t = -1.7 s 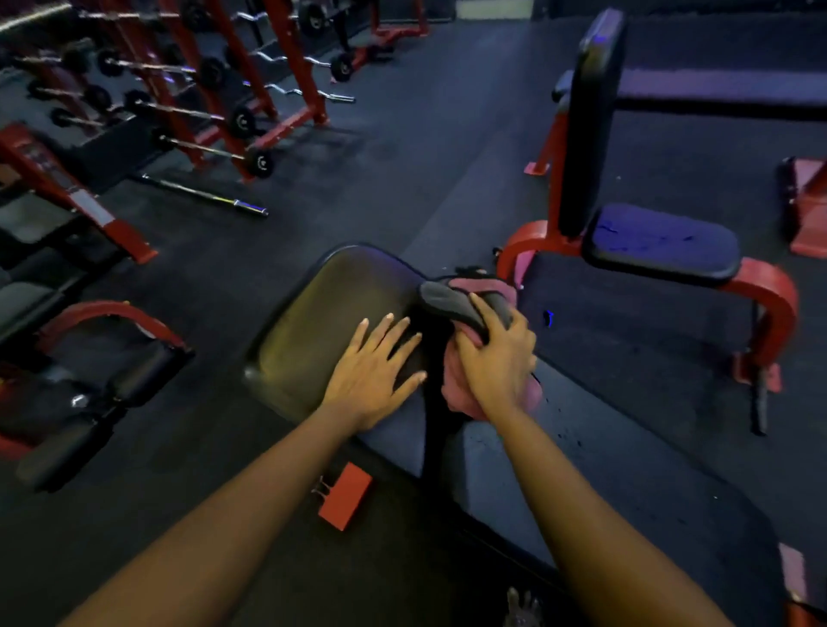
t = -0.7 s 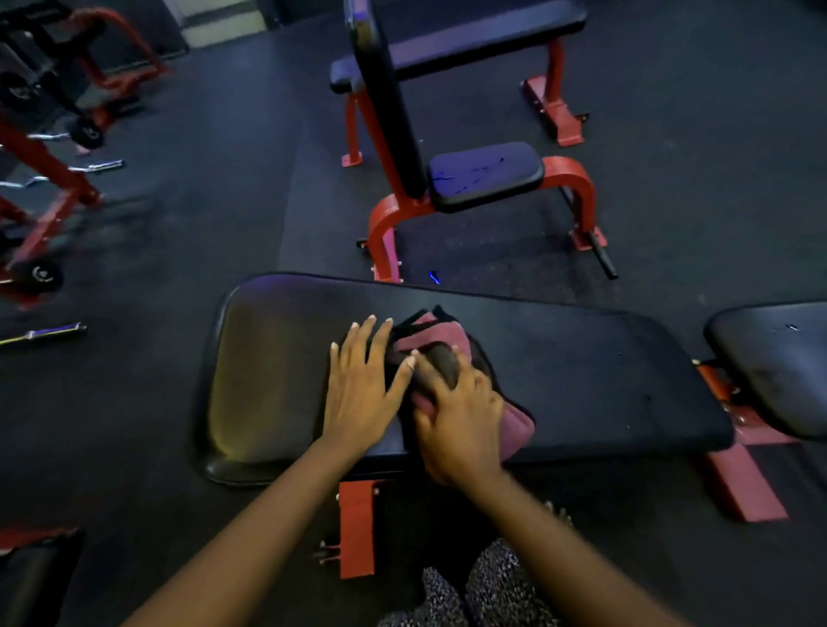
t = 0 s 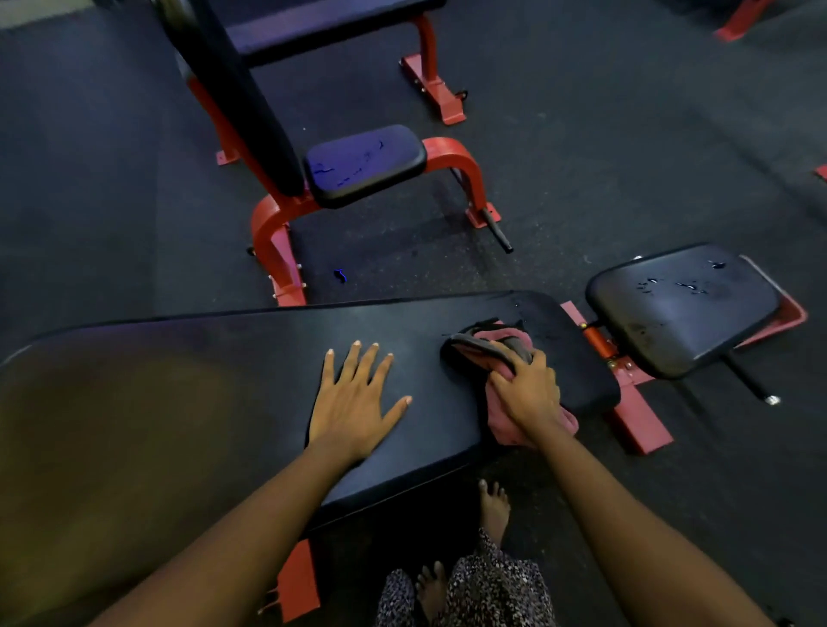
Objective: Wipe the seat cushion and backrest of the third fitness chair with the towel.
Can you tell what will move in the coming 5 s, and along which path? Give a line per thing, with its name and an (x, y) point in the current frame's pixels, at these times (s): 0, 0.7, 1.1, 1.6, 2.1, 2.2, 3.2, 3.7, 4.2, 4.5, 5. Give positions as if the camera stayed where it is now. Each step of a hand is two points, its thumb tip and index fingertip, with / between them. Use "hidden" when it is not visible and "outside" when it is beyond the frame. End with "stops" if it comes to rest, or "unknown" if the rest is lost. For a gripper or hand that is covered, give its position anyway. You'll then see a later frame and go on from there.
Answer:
pink and gray towel: (510, 378) (468, 314) (497, 314) (548, 374) (607, 354) (582, 334) (573, 315) (623, 369) (609, 408) (568, 425) (455, 471)
left hand: (410, 396)/(391, 344) (407, 400)/(384, 363) (409, 396)/(390, 355) (497, 365)/(479, 337) (522, 369)/(506, 346) (522, 370)/(507, 347) (519, 371)/(510, 340) (519, 370)/(508, 342) (525, 366)/(519, 334) (483, 408)/(480, 370) (366, 457)/(362, 415)
right hand: (495, 370)/(498, 340) (455, 317)/(456, 285) (482, 307)/(486, 286) (537, 378)/(541, 358) (591, 343)/(596, 325) (577, 331)/(580, 310) (565, 310)/(578, 304) (617, 364)/(630, 372) (588, 395)/(603, 416) (555, 417)/(593, 433) (441, 465)/(491, 467)

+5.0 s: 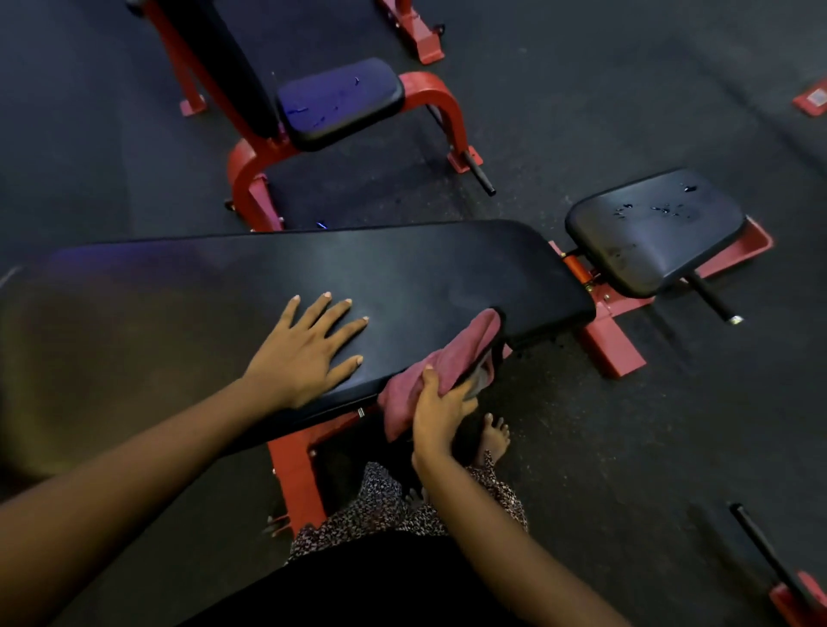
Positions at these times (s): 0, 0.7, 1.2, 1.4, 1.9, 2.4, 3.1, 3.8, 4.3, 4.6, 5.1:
pink and gray towel: (443, 371) (420, 343) (390, 364) (378, 370) (154, 439) (20, 483) (6, 336) (170, 233) (358, 229) (419, 227) (455, 216)
left hand: (361, 355)/(355, 326) (324, 445)/(319, 381) (189, 501)/(216, 443) (189, 529)/(216, 461) (218, 529)/(212, 496) (54, 536)/(95, 484) (114, 346)/(30, 385) (233, 310)/(174, 309) (377, 267)/(347, 263) (446, 261)/(417, 250) (453, 264)/(422, 252)
right hand: (430, 365)/(476, 367) (425, 378)/(405, 313) (436, 379)/(386, 401) (421, 399)/(374, 418) (200, 478)/(151, 492) (61, 534)/(7, 547) outside (162, 232)/(140, 209) (361, 221)/(345, 207) (417, 224)/(404, 203) (434, 216)/(422, 203)

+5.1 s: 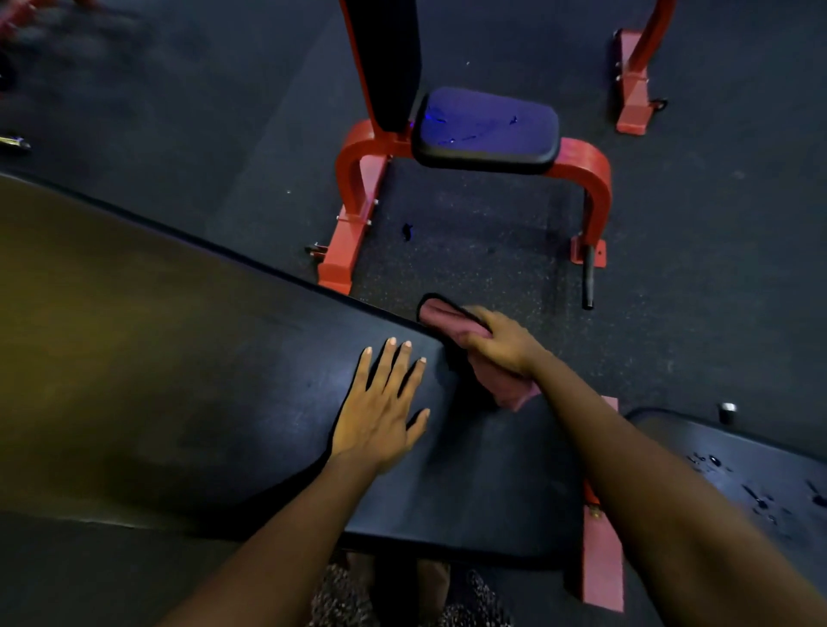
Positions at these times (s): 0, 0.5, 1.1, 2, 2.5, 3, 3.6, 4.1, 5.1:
pink and gray towel: (478, 346) (522, 370) (592, 487) (697, 499) (676, 463) (688, 562) (730, 467) outside outside
left hand: (421, 411)/(407, 367) (517, 419)/(526, 372) (537, 445)/(539, 396) (601, 499)/(602, 452) (592, 503)/(588, 457) (628, 526)/(617, 480) (710, 515)/(675, 473) (742, 513)/(717, 467) outside/(797, 483)
right hand: (451, 335)/(456, 306) (511, 351)/(524, 336) (591, 461)/(612, 462) (672, 473)/(688, 438) (647, 484)/(637, 442) (670, 606)/(650, 551) (707, 473)/(710, 435) (823, 487)/outside outside

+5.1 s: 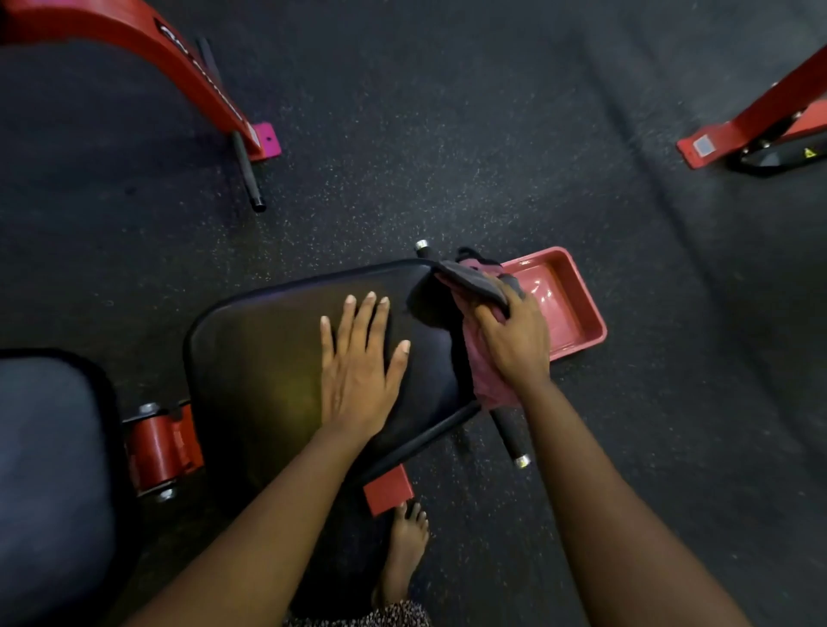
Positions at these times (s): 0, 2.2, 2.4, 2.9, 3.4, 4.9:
pink and gray towel: (488, 323) (308, 517) (235, 567) (103, 616) (225, 477) (363, 265)
left hand: (401, 343)/(378, 302) (247, 468)/(255, 399) (133, 550)/(138, 471) outside outside (393, 334)/(367, 297)
right hand: (475, 302)/(484, 275) (288, 497)/(358, 508) (211, 563)/(289, 557) outside/(79, 572) (222, 545)/(208, 504) (347, 270)/(337, 247)

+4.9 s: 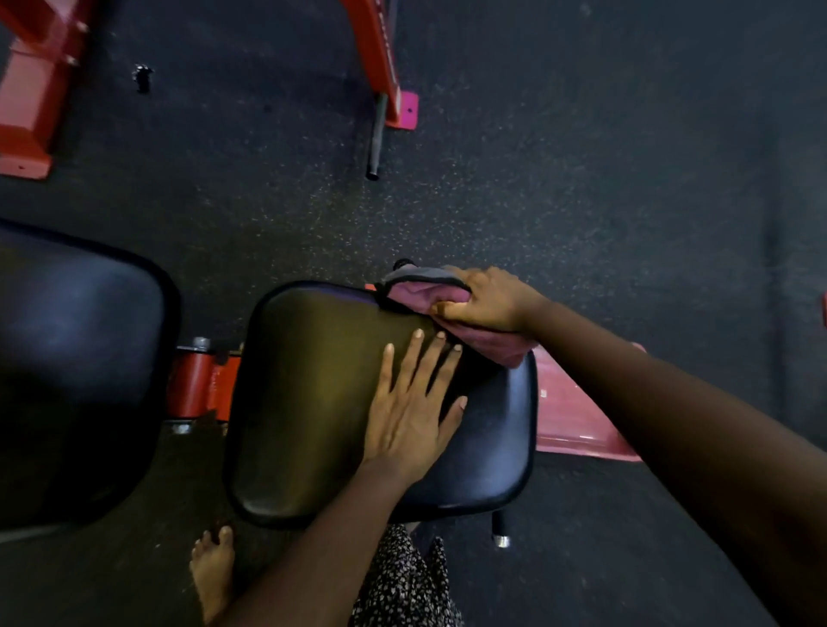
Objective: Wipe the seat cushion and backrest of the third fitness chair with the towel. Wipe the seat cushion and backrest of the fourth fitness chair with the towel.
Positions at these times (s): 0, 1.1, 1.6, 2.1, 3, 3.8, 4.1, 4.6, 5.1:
pink and gray towel: (455, 308) outside outside outside outside outside outside outside outside
left hand: (454, 396)/(446, 346) outside outside outside outside outside outside/(798, 56) outside outside
right hand: (439, 308)/(438, 276) outside outside outside outside outside outside outside outside

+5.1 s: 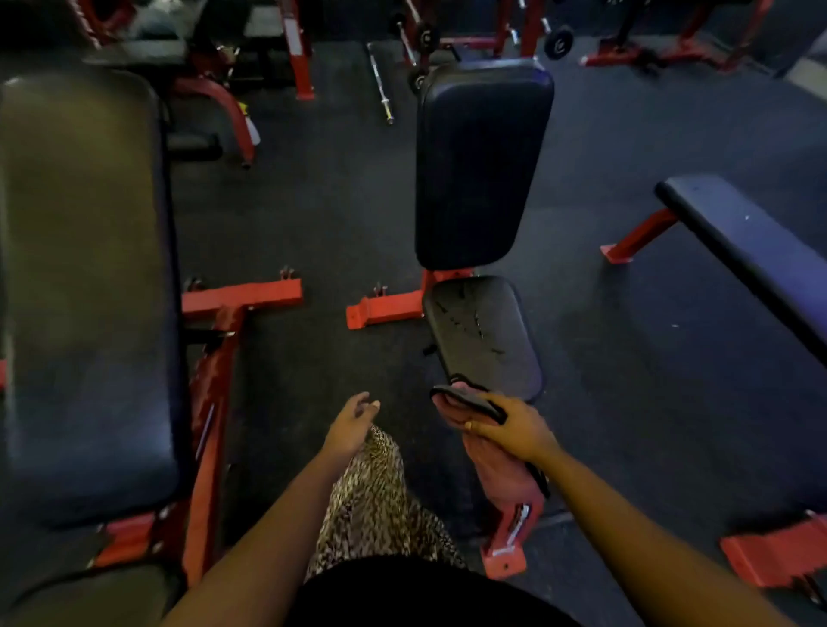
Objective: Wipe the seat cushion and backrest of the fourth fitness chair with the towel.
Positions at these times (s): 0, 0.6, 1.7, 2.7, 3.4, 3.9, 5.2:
pink and gray towel: (491, 440) (468, 288) (511, 298) (485, 356) (534, 367) (512, 290) (511, 399)
left hand: (377, 403)/(370, 397) (425, 307)/(413, 311) (434, 304)/(419, 311) (473, 319)/(475, 306) (476, 325)/(479, 311) (488, 325)/(488, 307) (475, 347)/(482, 332)
right hand: (467, 428)/(470, 395) (455, 281)/(464, 269) (500, 294)/(508, 277) (471, 365)/(478, 342) (529, 364)/(544, 348) (504, 282)/(510, 271) (516, 386)/(545, 391)

